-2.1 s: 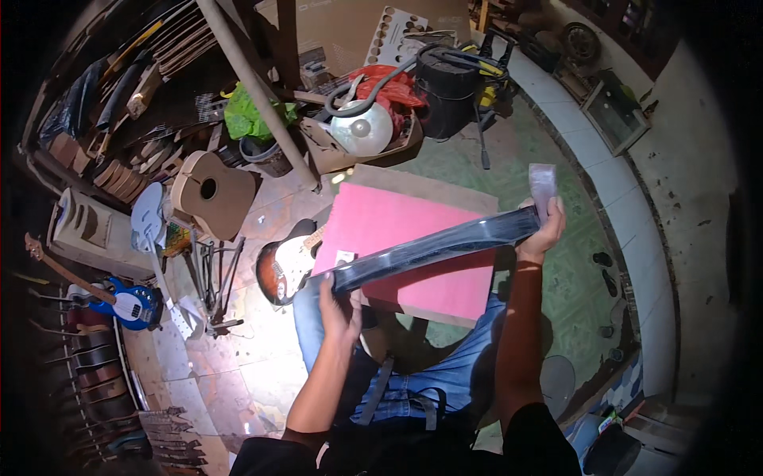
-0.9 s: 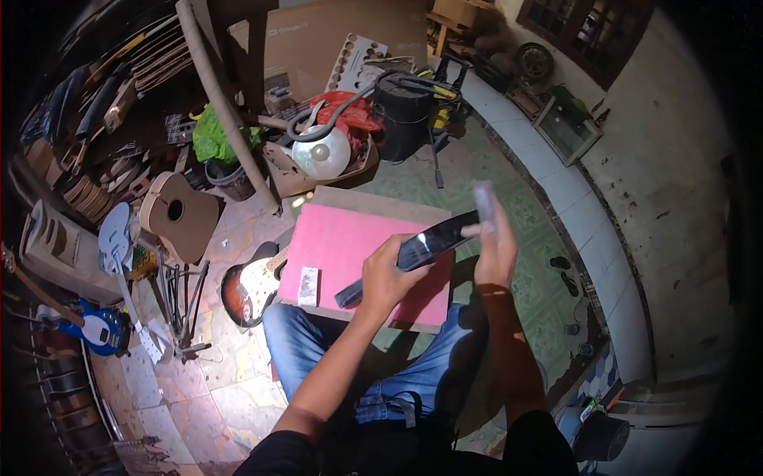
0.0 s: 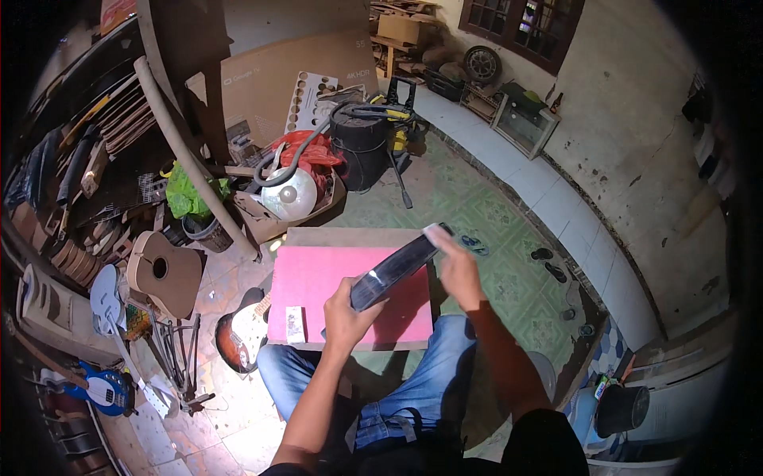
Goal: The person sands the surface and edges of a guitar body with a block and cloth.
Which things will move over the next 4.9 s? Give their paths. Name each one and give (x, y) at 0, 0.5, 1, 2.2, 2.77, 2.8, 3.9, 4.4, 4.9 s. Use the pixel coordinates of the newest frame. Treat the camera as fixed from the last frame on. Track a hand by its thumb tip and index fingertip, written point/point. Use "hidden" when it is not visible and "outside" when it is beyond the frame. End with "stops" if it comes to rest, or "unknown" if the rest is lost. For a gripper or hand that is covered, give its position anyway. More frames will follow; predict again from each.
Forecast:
black guitar body: (393, 269) (386, 270) (399, 268) (391, 281) (399, 278) (402, 277) (386, 281) (383, 285) (392, 273)
sandpaper-wrapped sanding block: (435, 236) (437, 233) (389, 266) (414, 264) (451, 246) (455, 246) (400, 266) (399, 265) (357, 306)
right hand: (448, 258)/(429, 233) (447, 253)/(431, 226) (405, 291)/(379, 265) (429, 286)/(410, 265) (453, 271)/(436, 245) (462, 262)/(449, 236) (420, 289)/(398, 269) (408, 293)/(390, 265) (383, 325)/(357, 305)

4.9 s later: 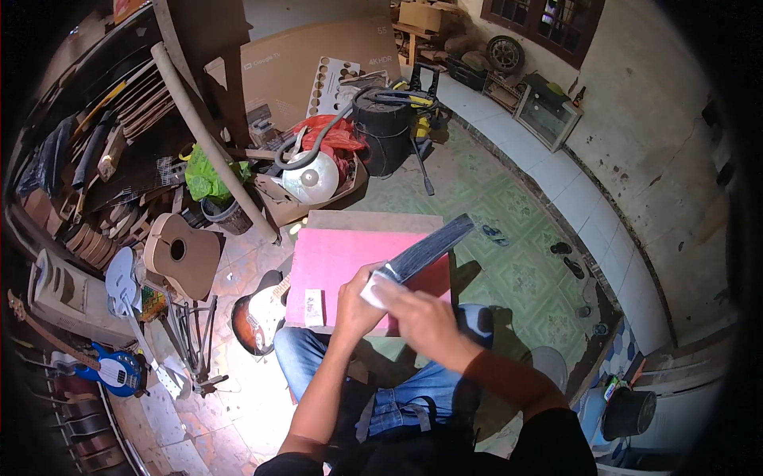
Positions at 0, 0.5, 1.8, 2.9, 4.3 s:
black guitar body: (415, 258) (415, 255) (415, 247) (422, 253) (399, 259)
sandpaper-wrapped sanding block: (379, 290) (467, 223) (402, 263) (406, 272) (421, 253)
right hand: (404, 311)/(380, 289) (476, 243)/(462, 218) (423, 283)/(398, 261) (426, 297)/(401, 278) (436, 278)/(414, 252)

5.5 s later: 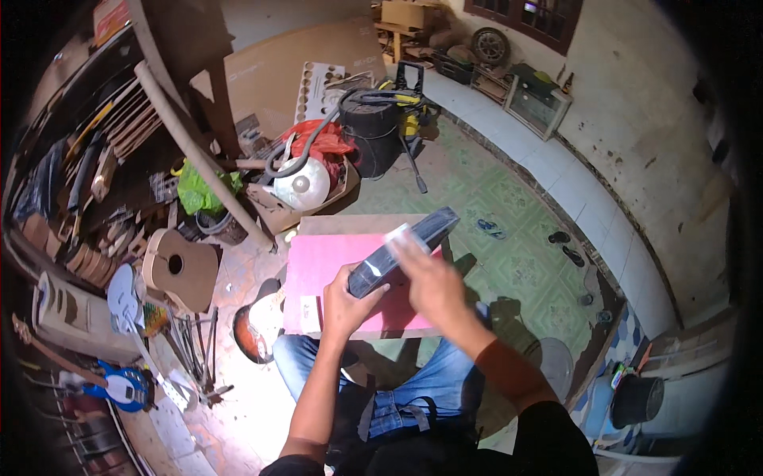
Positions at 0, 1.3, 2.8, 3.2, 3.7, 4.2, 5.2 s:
black guitar body: (384, 262) (398, 263) (430, 250) (433, 246) (430, 252) (439, 248) (438, 252)
sandpaper-wrapped sanding block: (404, 243) (417, 249) (470, 224) (470, 215) (465, 234) (460, 248) (470, 224)
left hand: (383, 285)/(362, 268) (425, 256)/(407, 237) (447, 258)/(430, 233) (449, 257)/(431, 232) (454, 255)/(439, 228) (457, 255)/(443, 229) (452, 262)/(439, 236)
right hand: (418, 273)/(395, 243) (436, 274)/(409, 251) (470, 248)/(460, 214) (481, 241)/(464, 216) (480, 258)/(462, 234) (477, 270)/(458, 248) (477, 246)/(463, 222)

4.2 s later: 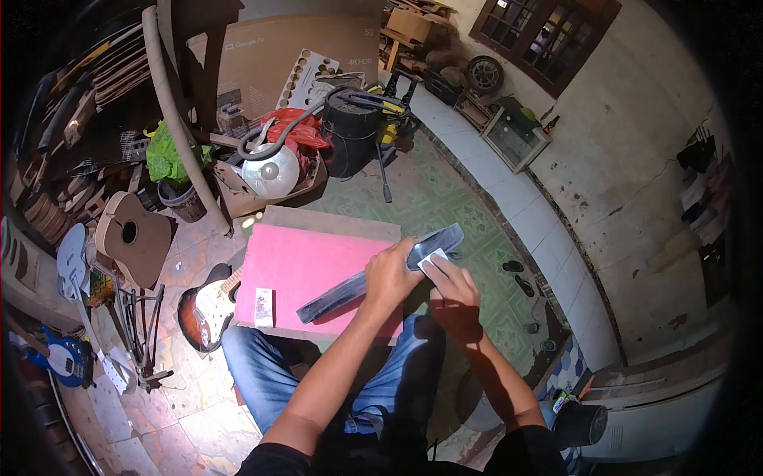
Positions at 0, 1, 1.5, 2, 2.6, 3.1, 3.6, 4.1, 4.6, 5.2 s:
black guitar body: (411, 259) (409, 262) (380, 271) (372, 260) (356, 256) (364, 248) (355, 255) (360, 255) (355, 259) (340, 280)
sandpaper-wrapped sanding block: (434, 262) (447, 240) (407, 259) (431, 228) (386, 235) (425, 219) (387, 228) (424, 219) (421, 207) (378, 221)
left hand: (428, 268)/(417, 241) (422, 275)/(412, 248) (375, 297)/(362, 265) (344, 291)/(328, 271) (337, 289)/(321, 271) (339, 285)/(324, 267) (337, 287)/(323, 267) (335, 285)/(322, 266) (310, 311)/(285, 288) (322, 316)/(297, 282)
right hand: (448, 286)/(433, 262) (450, 263)/(441, 238) (420, 285)/(406, 257) (435, 245)/(426, 222) (401, 257)/(382, 233) (425, 234)/(420, 211) (391, 252)/(380, 227) (423, 227)/(418, 215) (428, 209)/(413, 206) (382, 244)/(369, 222)

